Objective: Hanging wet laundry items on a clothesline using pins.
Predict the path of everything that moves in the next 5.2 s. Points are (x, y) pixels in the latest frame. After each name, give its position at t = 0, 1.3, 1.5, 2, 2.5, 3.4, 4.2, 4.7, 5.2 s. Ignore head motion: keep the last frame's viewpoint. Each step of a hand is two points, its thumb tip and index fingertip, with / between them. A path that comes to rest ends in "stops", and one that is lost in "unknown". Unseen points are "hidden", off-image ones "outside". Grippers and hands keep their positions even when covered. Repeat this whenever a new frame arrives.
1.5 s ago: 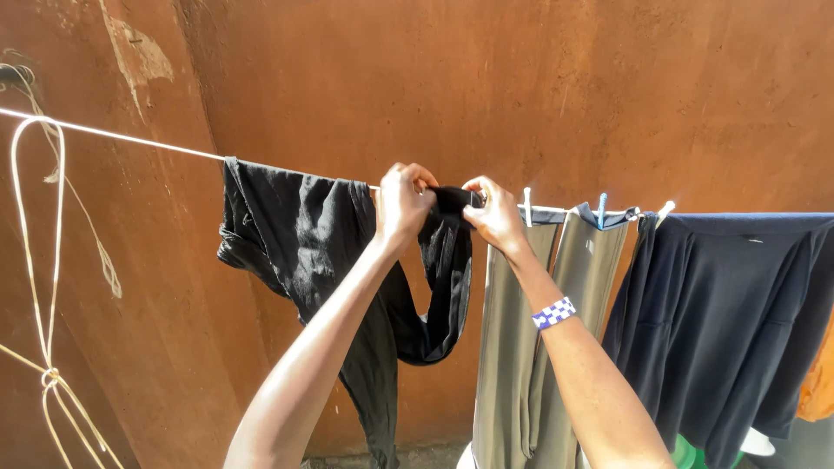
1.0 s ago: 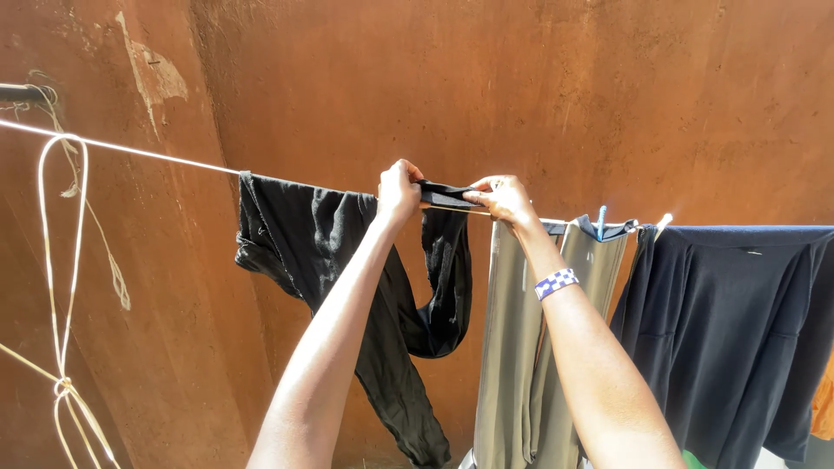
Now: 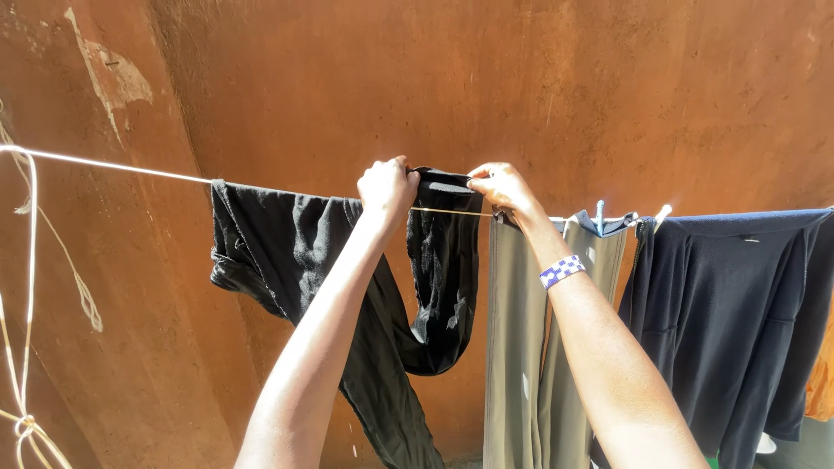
black trousers: (374, 297) (382, 286) (389, 289) (390, 292) (387, 298) (373, 296) stops
left hand: (413, 174)/(405, 169) (429, 192)/(430, 185) (424, 191)/(422, 183) (427, 194)/(425, 185) (423, 194)/(425, 185) (416, 220)/(421, 200) (414, 189)/(404, 192) (406, 186)/(410, 178) (400, 189)/(403, 186)
right hand: (469, 182)/(469, 178) (485, 181)/(490, 178) (494, 170)/(495, 167) (508, 169)/(506, 183) (493, 201)/(489, 200) (479, 216)/(479, 202) (496, 167)/(498, 172) (482, 213)/(472, 205) (483, 188)/(486, 182)

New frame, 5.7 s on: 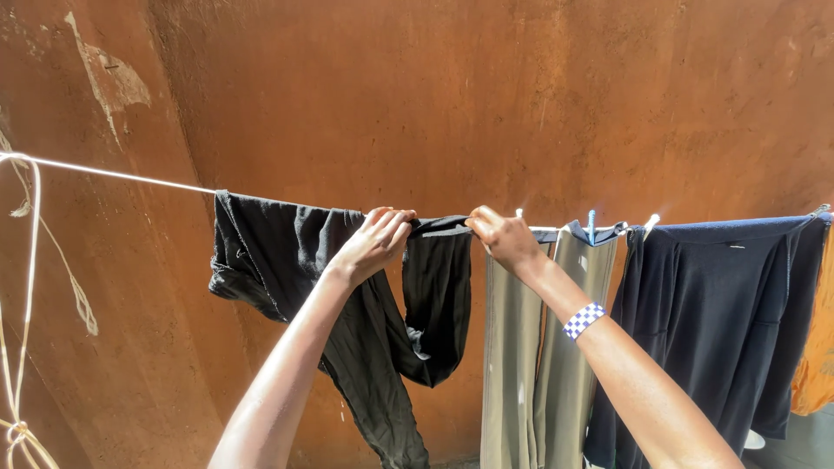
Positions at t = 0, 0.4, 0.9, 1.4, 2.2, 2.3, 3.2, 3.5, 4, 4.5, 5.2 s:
black trousers: (367, 307) (380, 307) (389, 312) (385, 312) (367, 300) (367, 302) (360, 299) (356, 309) (356, 314) (362, 313) (357, 326)
white clothespin: hidden hidden hidden hidden (471, 214) (463, 218) (462, 229) hidden hidden hidden (418, 200)
left hand: (403, 234)/(408, 218) (426, 230)/(418, 217) (416, 234)/(430, 219) (440, 222)/(430, 222) (459, 245)/(433, 234) (459, 246)/(432, 235) (443, 234)/(443, 234) (439, 255)/(429, 250) (430, 249)/(432, 249) (434, 256)/(433, 242) (349, 394)/(342, 409)
right hand: (474, 224)/(475, 220) (496, 184)/(493, 180) (493, 232)/(490, 221) (508, 244)/(489, 233) (471, 186)/(460, 203) (465, 197)/(461, 208) (468, 218)/(475, 225) (450, 239)/(456, 242) (448, 246)/(455, 251) (452, 235)/(462, 229) (388, 375)/(392, 372)

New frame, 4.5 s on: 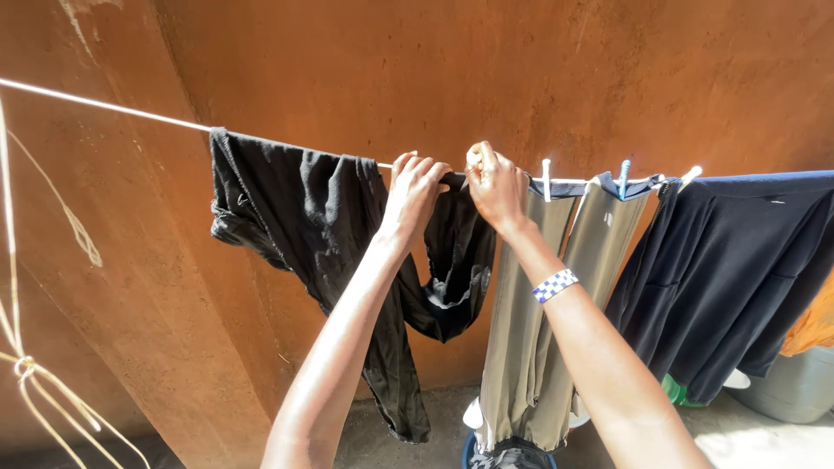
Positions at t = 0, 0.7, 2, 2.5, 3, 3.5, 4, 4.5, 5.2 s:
black trousers: (365, 248) (358, 257) (379, 284) (387, 299) (376, 272) (374, 282) (387, 274) (374, 248) (388, 245)
left hand: (446, 188)/(445, 171) (351, 326)/(344, 339) (357, 227)/(330, 219) (341, 261)/(339, 246) (373, 297)/(373, 270) (351, 257)/(340, 244) (361, 125)/(360, 88) (345, 50)/(349, 60) (348, 98)/(343, 83)
right hand: (466, 164)/(478, 158) (389, 307)/(394, 303) (355, 167)/(364, 180) (372, 226)/(372, 244) (393, 248)/(399, 263) (386, 286)/(382, 254) (445, 98)/(429, 88) (420, 39)/(411, 40) (426, 69)/(419, 63)

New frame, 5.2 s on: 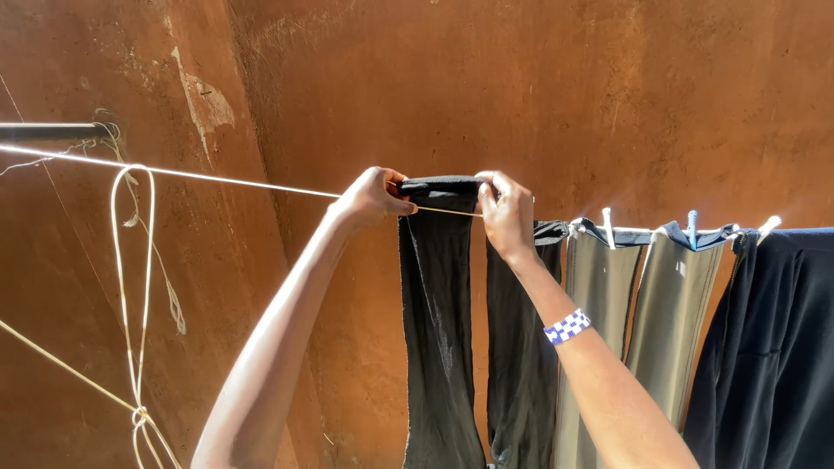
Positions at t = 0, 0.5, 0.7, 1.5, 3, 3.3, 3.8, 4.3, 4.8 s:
black trousers: (450, 339) (437, 347) (452, 351) (445, 384) (447, 392) (454, 396) (442, 395) (327, 352) (327, 352)
yellowish clothespin: hidden hidden hidden (471, 221) (457, 230) (455, 245) (444, 241) hidden hidden
left hand: (415, 208)/(411, 196) (413, 209)/(400, 200) (421, 217)/(413, 204) (432, 242)/(416, 221) (445, 252)/(435, 229) (434, 258)/(440, 240) (424, 255)/(429, 244) unknown
right hand: (483, 184)/(476, 179) (488, 216)/(470, 209) (505, 223)/(485, 213) (463, 221)/(466, 211) (448, 217)/(452, 226) (456, 235)/(462, 235) (443, 239)/(451, 234) (431, 297)/(438, 276) outside

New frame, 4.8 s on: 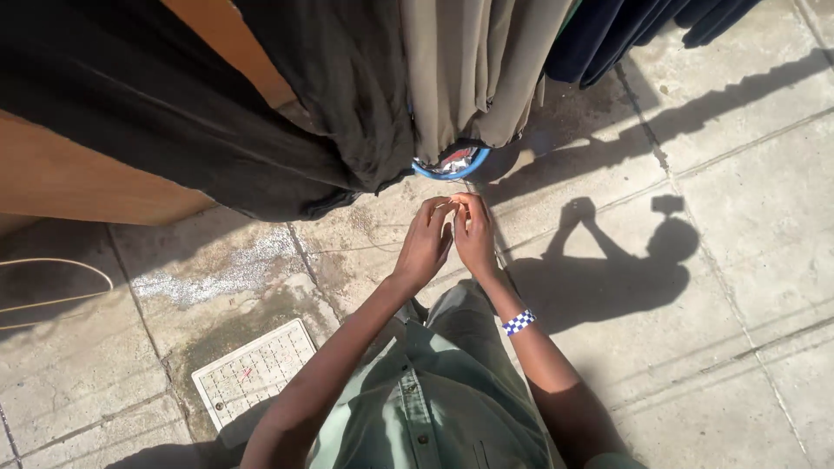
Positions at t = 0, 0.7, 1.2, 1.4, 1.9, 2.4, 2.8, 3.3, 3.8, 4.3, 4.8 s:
blue basin of laundry: (451, 159) (451, 159) (448, 107) (437, 130) (483, 210) (529, 207) (565, 228) (650, 256) (751, 268) (766, 262) (768, 279)
left hand: (448, 230)/(452, 203) (423, 211)/(425, 200) (412, 225)/(415, 228) (412, 225)/(417, 227) (432, 185)/(426, 177) (483, 162)/(481, 168) (520, 179)/(517, 186) (638, 202)/(635, 206) (740, 221)/(735, 223) (743, 226)/(734, 222) (832, 269)/(833, 267)
right hand: (460, 208)/(456, 197) (454, 170)/(461, 164) (454, 169)/(460, 164) (449, 195)/(449, 198) (503, 266)/(495, 269) (538, 258)/(537, 256) (577, 282)/(573, 277) (644, 321)/(642, 314) (739, 329)/(735, 319) (786, 310)/(774, 305) outside

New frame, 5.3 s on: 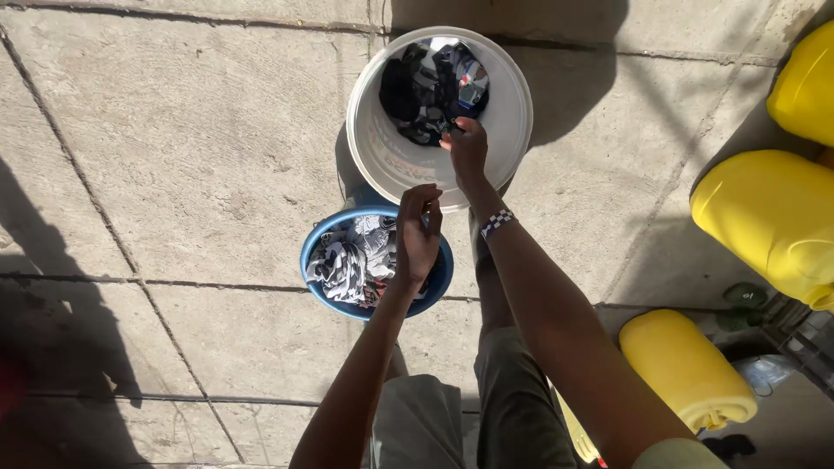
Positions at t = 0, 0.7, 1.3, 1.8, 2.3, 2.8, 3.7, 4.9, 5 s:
small dark garment with colored print: (461, 86) (409, 137) (433, 182) (478, 236) (600, 424) outside outside outside outside
left hand: (437, 205)/(439, 195) (405, 167)/(385, 166) (449, 259)/(454, 240) (472, 271)/(474, 258) (602, 453)/(622, 424) outside/(623, 368) outside/(780, 223) outside outside
right hand: (455, 130)/(455, 122) (426, 169)/(426, 160) (462, 201)/(441, 207) (503, 243)/(482, 234) (566, 293)/(518, 272) (748, 427)/(688, 342) outside/(733, 224) (823, 159)/(826, 119) (811, 110)/(827, 82)

